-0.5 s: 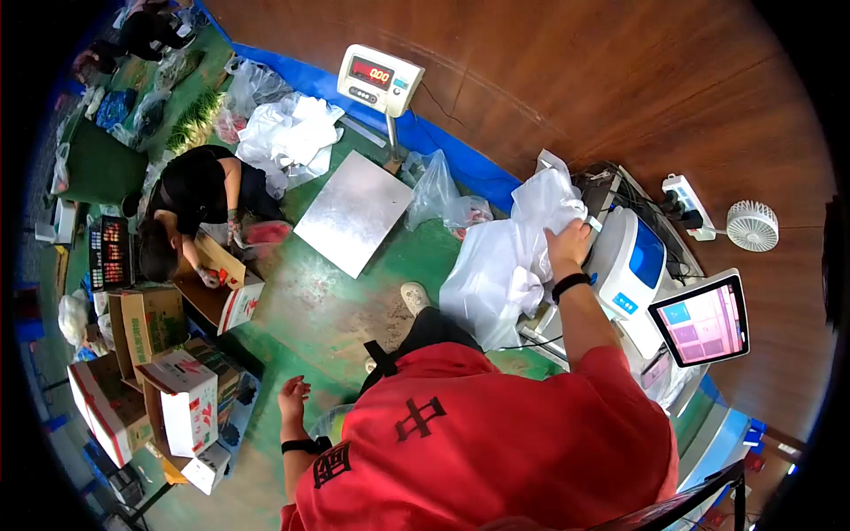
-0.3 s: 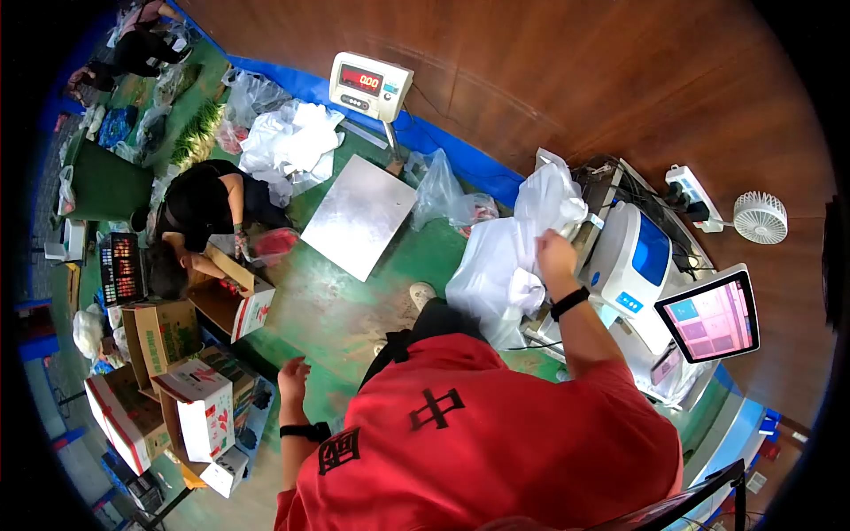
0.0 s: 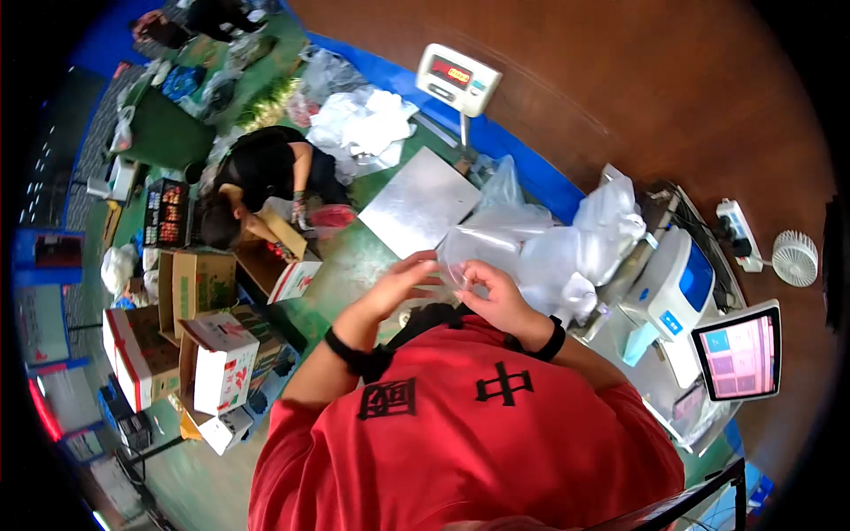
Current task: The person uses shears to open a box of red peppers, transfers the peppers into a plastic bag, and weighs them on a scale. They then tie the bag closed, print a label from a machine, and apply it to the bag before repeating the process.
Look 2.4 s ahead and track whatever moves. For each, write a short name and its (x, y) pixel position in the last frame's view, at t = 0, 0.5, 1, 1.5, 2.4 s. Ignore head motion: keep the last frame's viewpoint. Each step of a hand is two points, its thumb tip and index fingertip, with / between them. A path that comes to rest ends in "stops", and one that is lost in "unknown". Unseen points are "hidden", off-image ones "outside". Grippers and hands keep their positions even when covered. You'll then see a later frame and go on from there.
clear plastic bag: (483, 247) (370, 286) (328, 303) (321, 308) (305, 310)
left hand: (430, 261)/(438, 257) (374, 322)/(374, 303) (328, 323)/(326, 310) (313, 332)/(312, 321) (289, 311)/(288, 312)
right hand: (460, 291)/(468, 286) (392, 282)/(377, 280) (369, 265)/(340, 296) (344, 286)/(337, 289) (314, 329)/(330, 321)

